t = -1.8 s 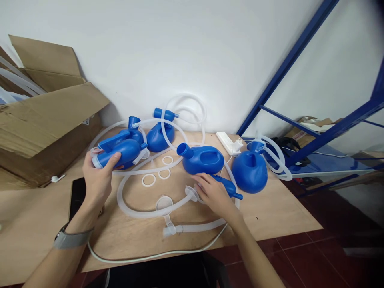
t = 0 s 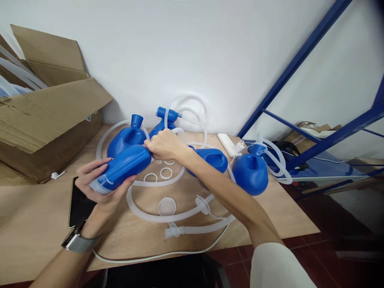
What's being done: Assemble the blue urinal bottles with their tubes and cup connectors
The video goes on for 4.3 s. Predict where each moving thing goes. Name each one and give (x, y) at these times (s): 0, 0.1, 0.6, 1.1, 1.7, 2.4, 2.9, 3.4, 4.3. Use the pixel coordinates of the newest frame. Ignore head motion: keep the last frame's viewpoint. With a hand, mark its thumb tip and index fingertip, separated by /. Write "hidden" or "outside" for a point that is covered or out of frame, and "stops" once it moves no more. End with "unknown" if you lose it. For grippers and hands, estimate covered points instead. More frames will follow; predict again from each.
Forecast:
blue cup connector with handle: (124, 167) (123, 169) (115, 152) (120, 153) (123, 156) (107, 150) hidden hidden (156, 174)
translucent corrugated tube with cap: (99, 147) (99, 147) (113, 127) (106, 136) (105, 139) (118, 175) (108, 164) (101, 156) (79, 104)
left hand: (136, 173)/(107, 168) (135, 175)/(109, 167) (121, 158)/(93, 158) (126, 160)/(97, 160) (130, 163)/(102, 158) (112, 154)/(80, 152) unknown
right hand: (149, 145)/(151, 145) (148, 145)/(148, 146) (153, 141)/(150, 143) (149, 142)/(147, 148) (153, 145)/(151, 153) (162, 136)/(161, 129) unknown

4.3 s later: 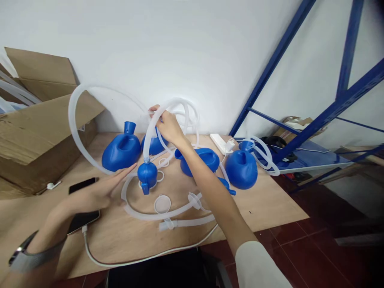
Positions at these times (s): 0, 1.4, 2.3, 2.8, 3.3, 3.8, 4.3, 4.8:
blue cup connector with handle: (147, 174) (173, 188) stops
blue urinal bottle: (203, 162) (198, 162) (194, 161) stops
translucent corrugated tube with cap: (73, 116) (85, 130) (83, 163) (88, 160) (64, 164) (59, 177) (72, 210) (88, 222)
white sealing ring: (146, 180) (146, 180) (146, 180) (146, 180) (146, 180) (142, 177) (165, 158) (183, 150)
left hand: (129, 193)/(135, 164) (161, 147)/(169, 139) (180, 157)/(175, 141) (177, 156)/(176, 144) (148, 168)/(152, 155) (141, 180)/(140, 180) (164, 163)/(163, 166) (181, 156)/(180, 147)
right hand: (153, 117)/(146, 113) (195, 158)/(196, 147) (191, 158)/(193, 148) stops

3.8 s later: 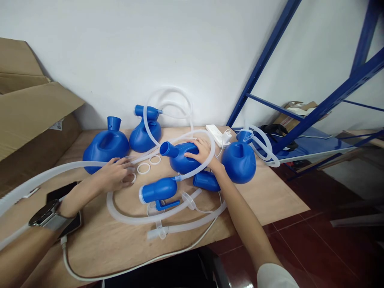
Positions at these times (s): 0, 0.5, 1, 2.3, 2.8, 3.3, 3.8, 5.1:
translucent corrugated tube with cap: (27, 186) (32, 228) (53, 241) (66, 253) (21, 238) (13, 229) (49, 171) (50, 235)
white sealing ring: (128, 178) (148, 158) (171, 146) (159, 150) (157, 150) (158, 150) hidden hidden
left hand: (130, 180)/(130, 180) (150, 162)/(150, 165) (169, 153)/(170, 143) (147, 143)/(147, 138) (142, 163)/(148, 151) (157, 148)/(164, 124) (169, 129)/(175, 113) (180, 140)/(189, 121)

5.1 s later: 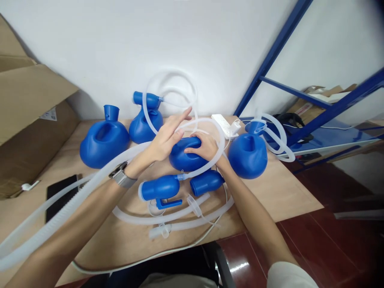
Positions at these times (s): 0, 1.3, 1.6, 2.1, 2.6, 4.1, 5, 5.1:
translucent corrugated tube with cap: (27, 249) (15, 248) outside outside (10, 239) (5, 220) (5, 236) (1, 238)
left hand: (184, 132)/(194, 109) (163, 143)/(163, 142) (160, 150)/(161, 138) (167, 147)/(163, 131) (173, 139)/(165, 139) (169, 136)/(176, 136) stops
right hand: (182, 149)/(188, 137) (177, 149)/(187, 142) (178, 148)/(189, 141) (178, 148)/(189, 142) (177, 149)/(188, 142) (174, 141)/(184, 145) (173, 141)/(175, 139) (173, 141)/(176, 139)

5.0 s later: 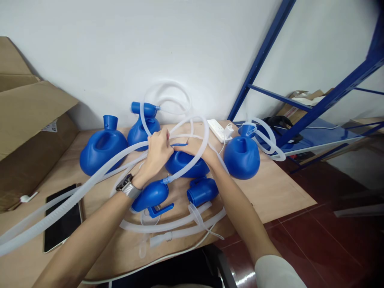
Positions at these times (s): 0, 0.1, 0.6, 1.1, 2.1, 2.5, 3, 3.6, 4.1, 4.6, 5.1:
blue cup connector with handle: (151, 196) (151, 196) (151, 196) (151, 196) (197, 141) (206, 145) (202, 148) (205, 150) (201, 155) stops
blue cup connector with handle: (202, 191) (202, 191) (202, 191) (202, 191) (202, 191) (202, 191) (202, 191) (202, 191) (204, 196) (176, 163) (177, 166)
blue urinal bottle: (186, 162) (186, 162) (186, 160) (183, 163) (216, 95) (206, 109) (205, 123) stops
translucent corrugated tube with cap: (15, 242) (12, 243) outside outside (263, 71) (166, 24) (168, 50) (159, 52) (156, 59) stops
left hand: (165, 144)/(170, 141) (165, 143)/(171, 142) (128, 184)/(129, 177) (155, 202)/(150, 175) (166, 160)/(158, 136) (147, 177)/(144, 161) (140, 183)/(138, 170) (124, 176)/(129, 172) (162, 216)/(167, 196) unknown
right hand: (170, 147)/(172, 144) (170, 147)/(174, 145) (178, 144)/(180, 145) (194, 157)/(181, 137) (236, 83)/(238, 82) (218, 96)/(219, 97) (206, 111)/(209, 115) (215, 113)/(224, 111) (212, 217)/(191, 188) (176, 173)/(171, 154) (176, 169)/(173, 156)

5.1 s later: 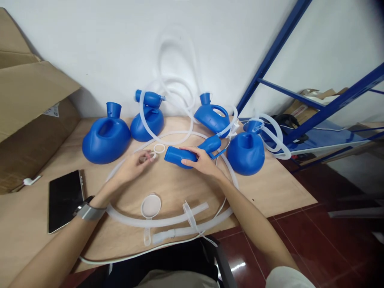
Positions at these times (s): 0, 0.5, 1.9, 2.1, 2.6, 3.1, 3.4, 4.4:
blue cup connector with handle: (181, 158) (181, 164) (160, 169) (163, 176) (163, 175) (163, 175) (163, 175) hidden
blue urinal bottle: (106, 139) (106, 139) (106, 139) (106, 139) (106, 139) (106, 139) (105, 138) (179, 139)
translucent corrugated tube with cap: (112, 175) (112, 175) (112, 175) (112, 175) (112, 175) (106, 199) (104, 190) (104, 188)
white sealing ring: (150, 156) (165, 160) (142, 168) (146, 170) (148, 168) (148, 168) (148, 168) hidden
white sealing ring: (159, 148) (159, 148) (159, 148) (159, 148) (159, 147) (142, 153) (147, 153) (174, 152)
left hand: (155, 157)/(152, 161) (169, 167)/(168, 151) (157, 153)/(158, 159) (156, 151)/(155, 161) (159, 156)/(161, 151) (148, 155)/(145, 157) (117, 137)/(119, 135) (190, 145)/(181, 151)
right hand: (180, 161)/(177, 148) (179, 167)/(174, 152) (194, 160)/(192, 142) (206, 161)/(200, 144) (193, 216)/(178, 181) (184, 213)/(175, 201) (179, 216)/(167, 215) (184, 137)/(192, 116)

